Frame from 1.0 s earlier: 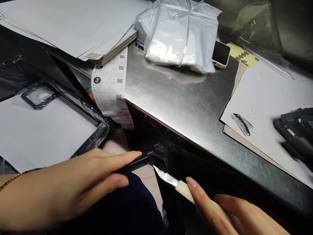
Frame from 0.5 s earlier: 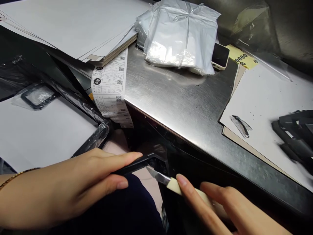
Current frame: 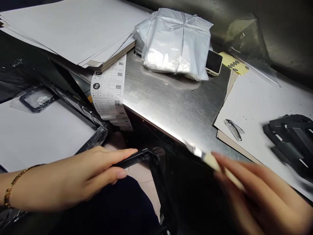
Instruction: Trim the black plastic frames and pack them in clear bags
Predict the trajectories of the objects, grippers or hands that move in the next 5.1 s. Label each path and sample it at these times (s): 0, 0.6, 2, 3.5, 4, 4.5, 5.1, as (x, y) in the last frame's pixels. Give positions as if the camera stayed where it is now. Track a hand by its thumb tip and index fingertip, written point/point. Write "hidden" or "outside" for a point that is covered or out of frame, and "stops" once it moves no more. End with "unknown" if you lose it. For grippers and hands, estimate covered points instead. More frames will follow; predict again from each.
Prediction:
black plastic frame: (134, 180) (141, 163) (123, 135) hidden (128, 192) (128, 191) (114, 190)
clear plastic bag: hidden hidden hidden (160, 172) (138, 160) (144, 174) (138, 178)
left hand: (121, 170)/(138, 152) (127, 166)/(138, 151) (103, 125)/(109, 130) unknown

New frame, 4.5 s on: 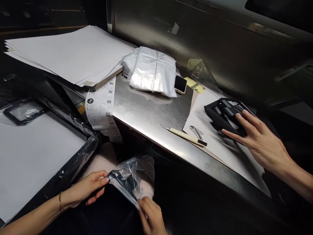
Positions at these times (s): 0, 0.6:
black plastic frame: (117, 195) (104, 198)
clear plastic bag: (132, 178) (127, 183)
left hand: (112, 176)/(107, 184) (103, 171)/(99, 186)

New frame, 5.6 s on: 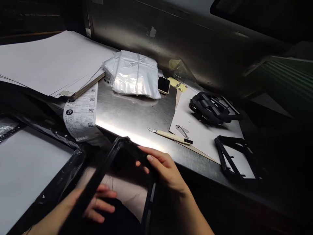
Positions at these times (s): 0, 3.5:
black plastic frame: (117, 189) (100, 196)
left hand: (92, 185)/(106, 185) (84, 190)/(73, 218)

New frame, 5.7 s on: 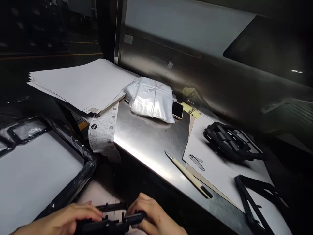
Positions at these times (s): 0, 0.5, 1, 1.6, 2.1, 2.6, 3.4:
black plastic frame: (110, 219) hidden hidden (85, 222) outside outside (116, 213)
clear plastic bag: hidden hidden (155, 120) (108, 194) (113, 196) (119, 221) (116, 209)
right hand: (128, 225)/(130, 222) (155, 108)/(155, 106) (153, 129)/(150, 137) (135, 193)/(137, 199) (111, 217)/(108, 224) outside (120, 196)/(119, 198)

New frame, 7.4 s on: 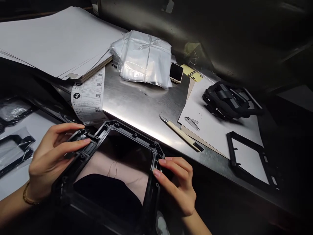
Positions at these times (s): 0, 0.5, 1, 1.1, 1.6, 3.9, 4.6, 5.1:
black plastic frame: (112, 176) (111, 177) (121, 169) (121, 168) (118, 168) hidden (101, 164) (108, 185)
clear plastic bag: hidden hidden hidden hidden hidden (145, 65) (110, 140) (136, 135)
left hand: (86, 144)/(88, 139) (82, 149)/(85, 142) (86, 150)/(87, 146) (84, 153)/(93, 145) (81, 155)/(90, 146) unknown
right hand: (157, 170)/(154, 171) (155, 169)/(151, 170) (161, 166)/(154, 162) (163, 166)/(154, 162) (161, 167)/(151, 161) (152, 83)/(154, 83) (146, 149)/(144, 154) (127, 147)/(125, 154)

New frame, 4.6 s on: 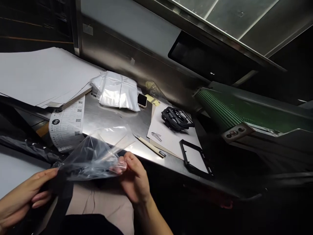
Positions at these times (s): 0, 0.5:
black plastic frame: (81, 189) (89, 213)
clear plastic bag: (95, 157) (117, 152)
left hand: (67, 170)/(63, 179) (82, 191)/(80, 161)
right hand: (124, 158)/(123, 165) (108, 166)/(106, 174)

